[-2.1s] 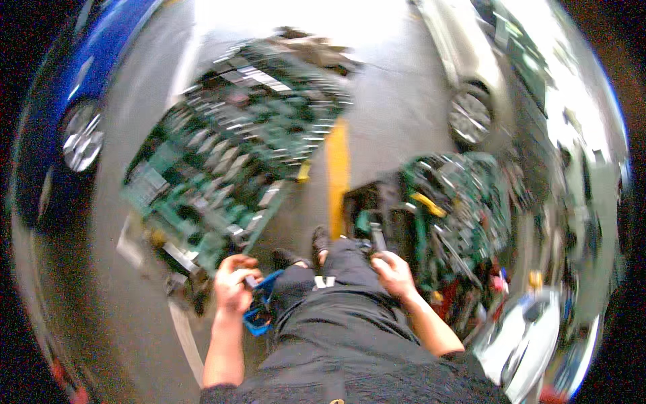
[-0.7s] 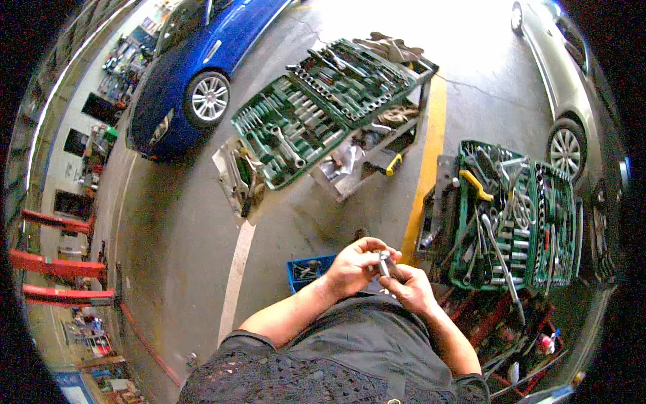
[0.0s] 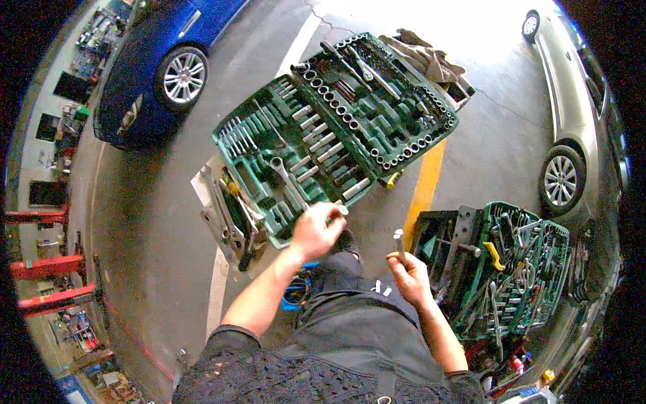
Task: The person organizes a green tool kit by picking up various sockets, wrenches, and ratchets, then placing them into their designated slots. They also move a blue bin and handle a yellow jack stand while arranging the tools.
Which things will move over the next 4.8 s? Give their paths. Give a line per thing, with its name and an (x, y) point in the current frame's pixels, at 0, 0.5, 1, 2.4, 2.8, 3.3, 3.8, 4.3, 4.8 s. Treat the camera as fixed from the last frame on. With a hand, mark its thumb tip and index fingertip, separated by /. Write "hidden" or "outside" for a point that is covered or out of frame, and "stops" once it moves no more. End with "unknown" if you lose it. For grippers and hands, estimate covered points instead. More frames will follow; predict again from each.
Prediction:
chrome deep socket: (340, 209) (329, 193) (327, 197) (323, 198) (323, 198) (323, 198) hidden hidden hidden
small silver combination wrench: (400, 245) (416, 212) (404, 178) (318, 238) (276, 279) (310, 312) (331, 349) (323, 385) (318, 375)
left hand: (345, 222)/(341, 214) (331, 200)/(325, 195) (330, 205)/(317, 196) (321, 234)/(329, 233) (256, 267)/(270, 272) (287, 311)/(300, 308) (315, 348)/(316, 341) (314, 383)/(312, 379) (314, 368)/(313, 364)
right hand: (391, 262)/(388, 260) (406, 226)/(404, 227) (399, 194)/(398, 193) (335, 252)/(334, 240) (354, 86)/(361, 89) (343, 63)/(346, 61) (315, 196)/(306, 191) (332, 316)/(326, 306) (323, 275)/(329, 269)

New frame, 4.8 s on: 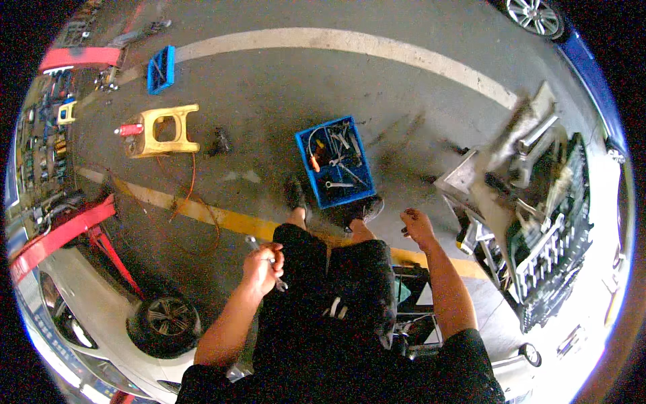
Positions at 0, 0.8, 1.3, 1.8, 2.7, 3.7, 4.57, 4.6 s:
small silver combination wrench: (266, 263) (322, 194) (310, 185) stops
large ratchet with black grip: hidden (346, 154) (318, 202) stops
long metal pliers: hidden hidden (334, 142) (334, 142) (337, 153) (322, 156) stops
left hand: (273, 251)/(279, 247) (328, 196)/(331, 198) (326, 187)/(324, 195) (323, 183)/(320, 182) (323, 189)/(320, 194) stops
right hand: (400, 215)/(402, 215) (344, 168)/(352, 172) (322, 218)/(321, 223) (351, 159)/(359, 152) (341, 181)/(345, 182) (332, 144)/(336, 144) (335, 147)/(340, 149) (337, 146)/(341, 147)

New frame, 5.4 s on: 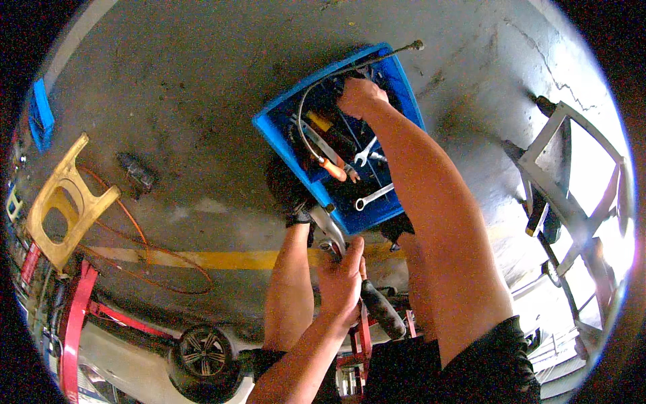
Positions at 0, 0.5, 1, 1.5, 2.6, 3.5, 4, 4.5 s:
small silver combination wrench: (329, 249) (317, 248) (324, 236) (324, 233) (320, 235) (326, 235) stops
large ratchet with black grip: (355, 273) (347, 262) (344, 263) (343, 260) (341, 265) stops
bunch of chrome extension bar and sockets: (373, 142) (392, 178) (353, 259) (361, 263) (356, 268) (357, 267) (356, 270) (352, 274)
left hand: (361, 239)/(358, 256) (359, 229)/(356, 244) (369, 249)/(357, 230) (359, 246)/(352, 239) (350, 251)/(351, 248) (360, 257)/(353, 238) (357, 251)/(347, 236) (364, 252)/(346, 236)
right hand: (341, 99)/(350, 92) (380, 185)/(373, 181) (352, 287)/(362, 255) (421, 279)/(416, 262) (355, 185)/(354, 188) (405, 155)/(412, 165) (367, 107)/(372, 105) (351, 96)/(364, 90)

